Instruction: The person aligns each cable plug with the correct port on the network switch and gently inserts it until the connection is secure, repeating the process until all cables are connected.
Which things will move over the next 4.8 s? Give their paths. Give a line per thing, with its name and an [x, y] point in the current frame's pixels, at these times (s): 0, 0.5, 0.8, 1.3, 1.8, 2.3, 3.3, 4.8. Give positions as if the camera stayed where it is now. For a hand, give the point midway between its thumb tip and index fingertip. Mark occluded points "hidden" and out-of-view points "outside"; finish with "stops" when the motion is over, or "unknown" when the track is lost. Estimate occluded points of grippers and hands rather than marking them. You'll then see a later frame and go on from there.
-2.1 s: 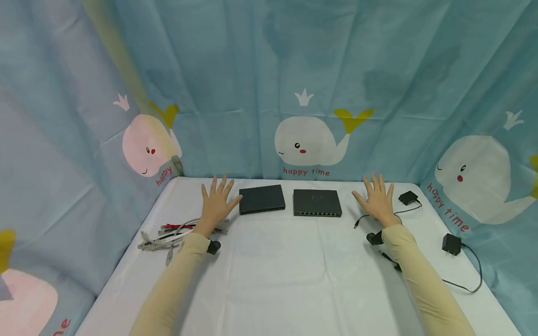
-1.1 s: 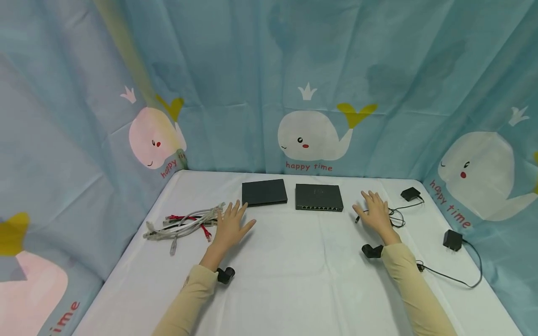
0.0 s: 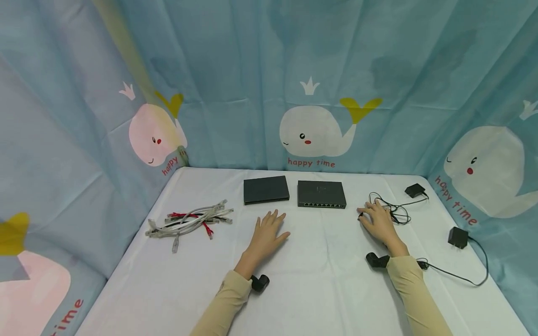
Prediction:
black network switch with a row of ports: [321, 193] [321, 193] [321, 193] [321, 193] [320, 194] [319, 197] [317, 203] [317, 208]
left hand: [282, 225] [295, 218] [299, 213] [300, 208] [298, 207] [297, 209] [296, 218] [307, 214]
right hand: [356, 215] [351, 212] [346, 206] [338, 203] [338, 207] [336, 209] [333, 215] [349, 217]

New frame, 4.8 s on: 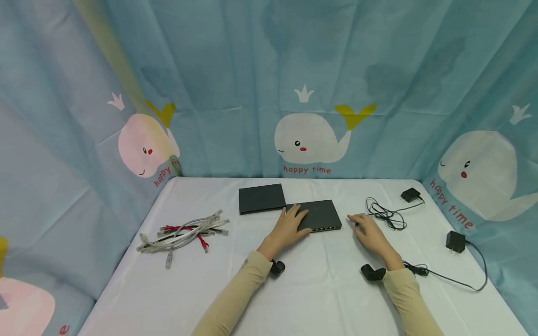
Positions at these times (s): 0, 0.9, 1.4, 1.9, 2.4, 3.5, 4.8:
black power adapter with cord: [388, 216] [394, 220] [397, 228] [393, 232] stops
right hand: [347, 223] [354, 227] [350, 235] [342, 238] [338, 237] [337, 234] [335, 232]

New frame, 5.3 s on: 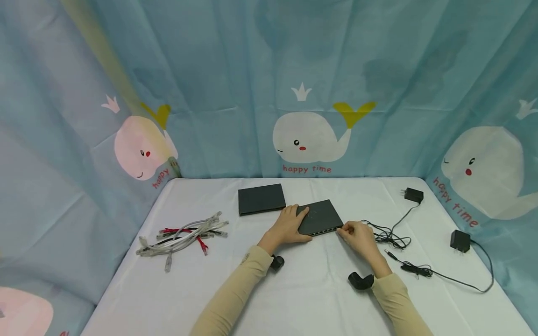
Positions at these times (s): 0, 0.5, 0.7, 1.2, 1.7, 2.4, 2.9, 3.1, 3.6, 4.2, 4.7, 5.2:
black network switch with a row of ports: [315, 217] [315, 218] [315, 218] [316, 223] [315, 227] [314, 229] [314, 230] [314, 229] [312, 227] [309, 224] stops
black power adapter with cord: [391, 235] [389, 235] [389, 249] stops
left hand: [306, 224] [306, 224] [306, 225] [306, 230] [304, 234] [295, 238] [291, 234] [289, 232] [288, 227] [285, 222] [272, 223] [248, 222]
right hand: [336, 234] [339, 231] [339, 227] [324, 208] [320, 212] [322, 215] [324, 219] [324, 221] [322, 227] [319, 233] stops

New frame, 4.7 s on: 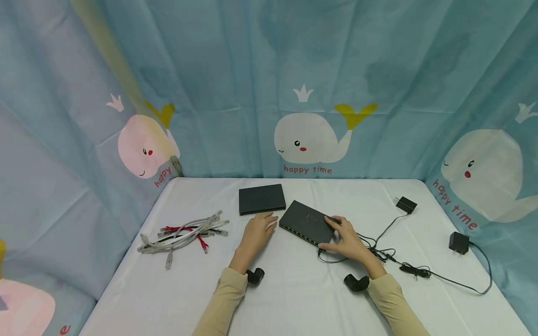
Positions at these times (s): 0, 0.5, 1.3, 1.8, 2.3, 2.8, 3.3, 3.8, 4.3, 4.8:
left hand: [272, 223] [249, 221] [215, 220] [206, 223] [205, 224] [202, 227] [202, 231] [207, 230] [205, 221] [202, 217]

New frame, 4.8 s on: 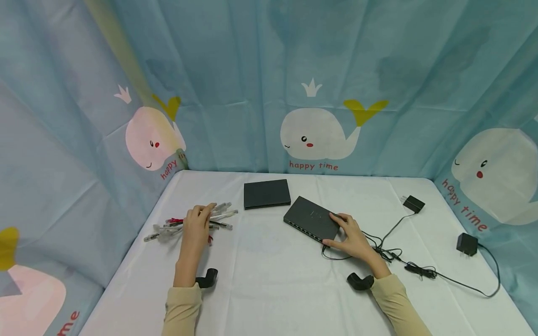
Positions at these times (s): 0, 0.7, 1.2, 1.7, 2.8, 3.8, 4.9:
short gray Ethernet cable: [191, 223] [196, 224] [220, 237] [244, 245] [263, 258] [274, 258] [279, 258]
left hand: [207, 211] [216, 210] [245, 219] [269, 229] [291, 242] [305, 242] [309, 244]

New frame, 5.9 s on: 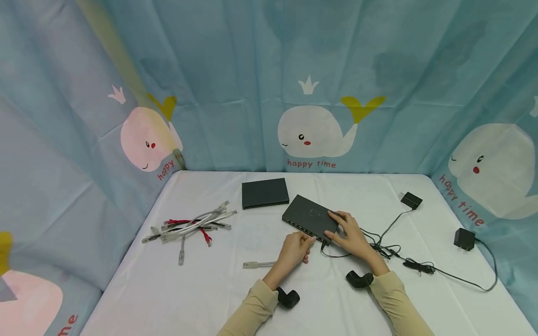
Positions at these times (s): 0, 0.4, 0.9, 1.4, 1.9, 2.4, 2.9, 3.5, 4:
left hand: [310, 243] [311, 243] [312, 242] [310, 238] [306, 234] [294, 227] [266, 216] [235, 212] [209, 214]

